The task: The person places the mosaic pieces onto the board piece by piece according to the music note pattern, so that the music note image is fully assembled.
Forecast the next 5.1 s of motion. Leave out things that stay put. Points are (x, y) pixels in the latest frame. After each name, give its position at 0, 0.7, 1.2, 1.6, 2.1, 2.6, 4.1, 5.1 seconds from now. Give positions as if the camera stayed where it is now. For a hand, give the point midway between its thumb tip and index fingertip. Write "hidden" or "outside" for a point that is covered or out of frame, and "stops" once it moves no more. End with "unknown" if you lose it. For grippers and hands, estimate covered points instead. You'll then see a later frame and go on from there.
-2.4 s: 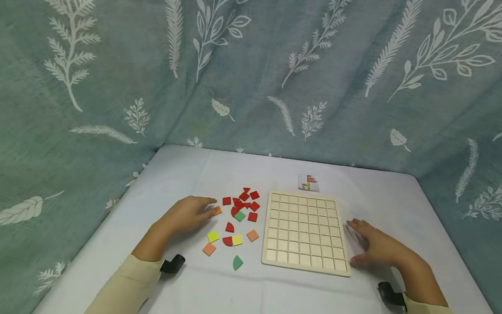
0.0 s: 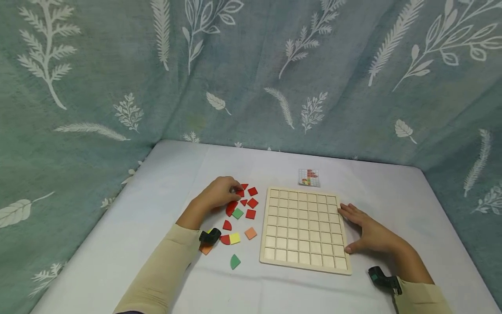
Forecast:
red square tile: (240, 193) (255, 190) (275, 190) (290, 192) (301, 193) stops
left hand: (232, 193) (248, 192) (268, 191) (284, 192) (294, 193) (294, 193) (275, 188) (237, 187)

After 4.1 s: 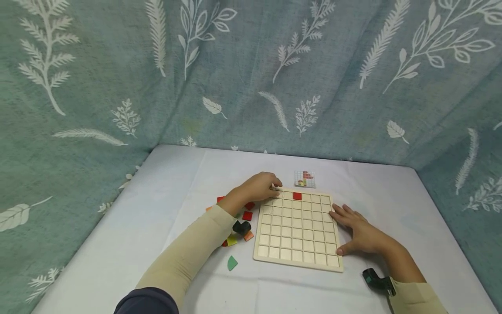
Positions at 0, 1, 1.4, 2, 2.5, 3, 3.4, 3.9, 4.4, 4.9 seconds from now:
red triangle tile: hidden (241, 187) (240, 185) (264, 184) (285, 187) (297, 191) (305, 195) stops
left hand: (271, 190) (234, 189) (234, 188) (257, 185) (277, 189) (291, 195) (298, 199) stops

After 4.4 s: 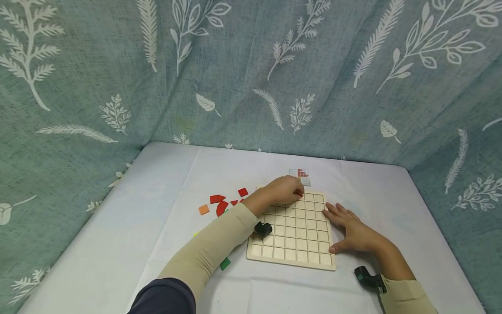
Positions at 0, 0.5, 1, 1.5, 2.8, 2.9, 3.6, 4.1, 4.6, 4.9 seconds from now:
red square tile: (243, 204) (243, 204) (243, 204) (243, 204) (243, 204) (243, 204) (244, 204) (253, 200) (277, 199) (286, 202)
left hand: (293, 196) (292, 196) (289, 196) (273, 192) (234, 203) (234, 204) (236, 206) (245, 200) (270, 201) (278, 204)

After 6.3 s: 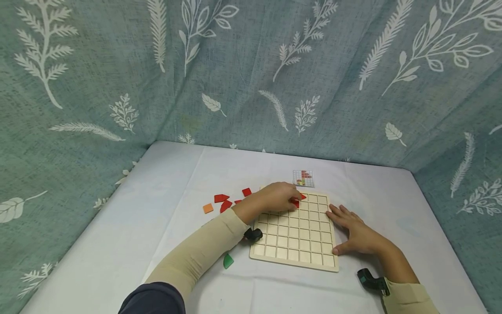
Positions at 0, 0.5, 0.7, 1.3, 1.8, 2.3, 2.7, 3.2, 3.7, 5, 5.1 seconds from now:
red square tile: (247, 192) (247, 192) (247, 192) (247, 192) (253, 191) (253, 188) (253, 188) (279, 190) (295, 200) (305, 204) (305, 204)
left hand: (289, 205) (263, 193) (253, 191) (234, 191) (244, 193) (243, 189) (245, 189) (271, 191) (284, 200) (295, 206) (296, 206)

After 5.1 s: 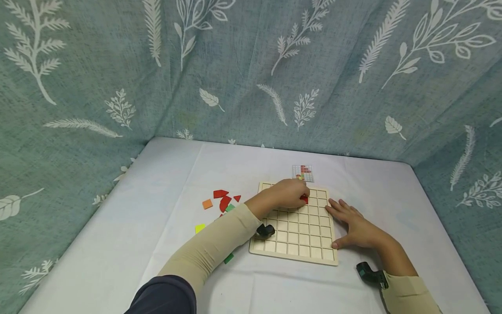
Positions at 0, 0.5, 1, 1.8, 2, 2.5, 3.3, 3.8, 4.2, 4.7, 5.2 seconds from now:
red triangle tile: (238, 198) (238, 198) (238, 198) (238, 198) (238, 198) (237, 197) (240, 193) (257, 192) (273, 195) (288, 193) (301, 196)
left hand: (295, 201) (298, 201) (297, 201) (247, 189) (237, 188) (231, 198) (232, 196) (249, 194) (264, 196) (280, 195) (292, 200)

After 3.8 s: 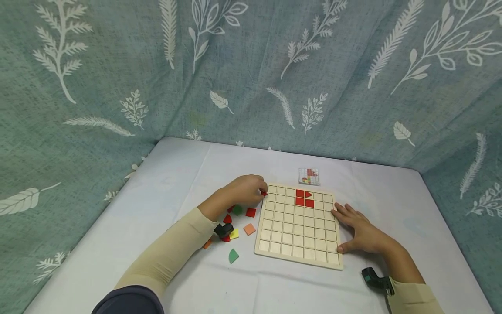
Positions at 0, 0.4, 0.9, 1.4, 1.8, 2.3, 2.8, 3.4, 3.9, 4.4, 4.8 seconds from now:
red triangle tile: (264, 194) (279, 196) (295, 195) (307, 199) (317, 202) stops
left hand: (256, 195) (271, 197) (286, 197) (298, 202) (307, 205) (312, 206) (309, 206) (307, 206) (306, 202) (277, 189) (260, 192)

